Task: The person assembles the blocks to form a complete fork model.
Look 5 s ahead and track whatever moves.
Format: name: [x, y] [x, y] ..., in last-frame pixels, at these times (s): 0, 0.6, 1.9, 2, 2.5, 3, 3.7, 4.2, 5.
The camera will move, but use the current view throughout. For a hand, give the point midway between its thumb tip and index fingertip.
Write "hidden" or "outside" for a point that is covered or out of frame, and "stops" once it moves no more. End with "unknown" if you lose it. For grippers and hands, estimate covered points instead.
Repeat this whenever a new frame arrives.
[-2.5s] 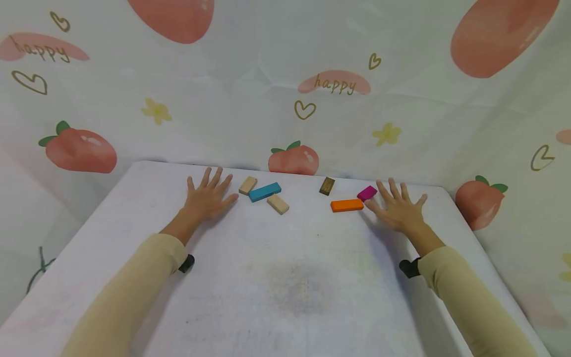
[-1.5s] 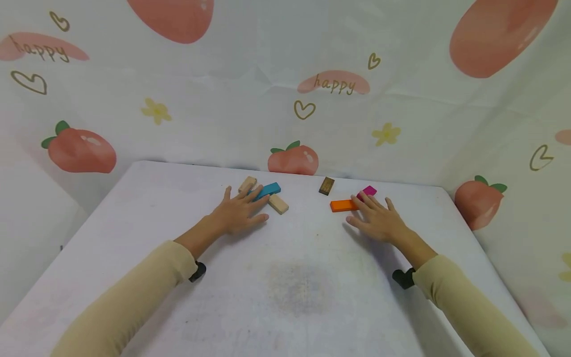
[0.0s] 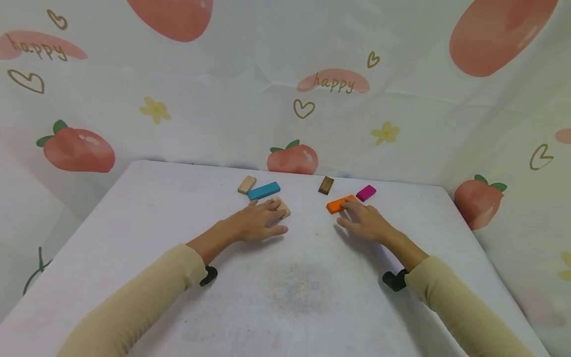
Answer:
light wooden block: [282, 208] [293, 223] [309, 243] stops
long orange block: [342, 204] [332, 207] [311, 215] stops
left hand: [284, 221] [294, 240] [306, 260] [306, 259] [307, 262] [308, 263] [308, 264] [306, 262] [299, 254]
right hand: [338, 213] [331, 214] [309, 221] [309, 221] [309, 222] [308, 223] [307, 225] [307, 229] [306, 231]

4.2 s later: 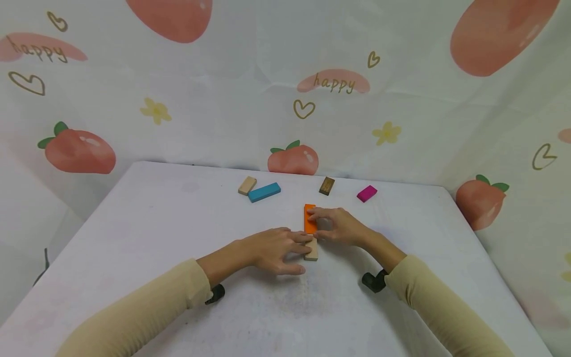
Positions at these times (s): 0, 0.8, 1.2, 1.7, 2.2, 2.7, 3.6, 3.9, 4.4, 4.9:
long blue block: [265, 192] [265, 192] [265, 192] [264, 192] [267, 192] [275, 194] [289, 195] [294, 196] [303, 199] [307, 200]
left hand: [307, 263] [300, 255] [274, 215] [256, 205] [258, 206] [267, 206] [279, 207] [283, 208] [291, 212] [296, 212]

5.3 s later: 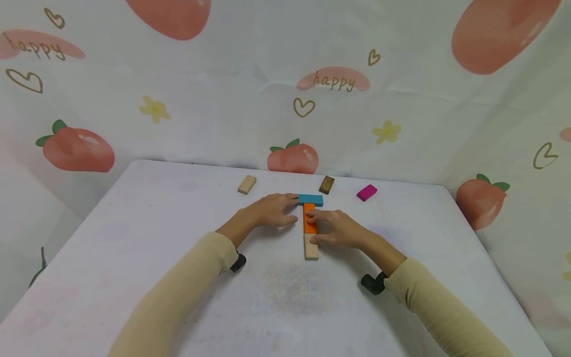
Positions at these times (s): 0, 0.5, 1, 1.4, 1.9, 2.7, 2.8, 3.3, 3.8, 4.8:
light wooden block: [247, 184] [247, 184] [247, 184] [247, 184] [248, 185] [255, 184] [257, 184] [268, 184] [276, 184] [290, 185]

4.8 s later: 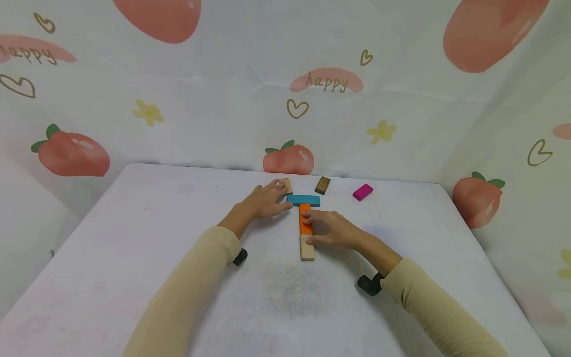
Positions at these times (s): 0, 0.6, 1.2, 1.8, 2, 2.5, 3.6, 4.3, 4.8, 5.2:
dark brown block: [322, 185] [322, 185] [322, 185] [322, 185] [322, 185] [322, 185] [316, 186] [307, 186] stops
right hand: [301, 235] [301, 235] [301, 234] [301, 234] [301, 234] [305, 222] [315, 196] [307, 197] stops

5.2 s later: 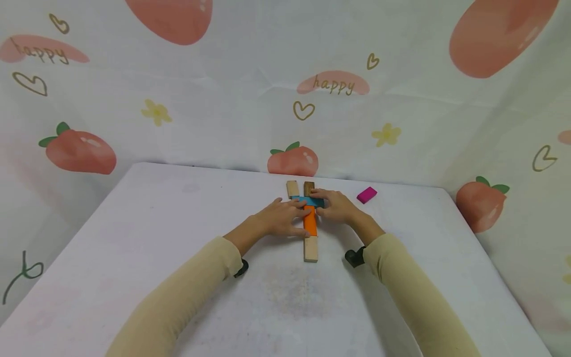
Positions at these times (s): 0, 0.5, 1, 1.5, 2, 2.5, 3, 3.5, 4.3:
magenta block: [367, 195] [367, 195] [367, 195] [367, 195] [363, 194] [348, 192] [333, 191] [326, 190] [323, 190]
right hand: [311, 203] [311, 202] [313, 200] [355, 192] [365, 197] [350, 195] [333, 195] [327, 194] [323, 194]

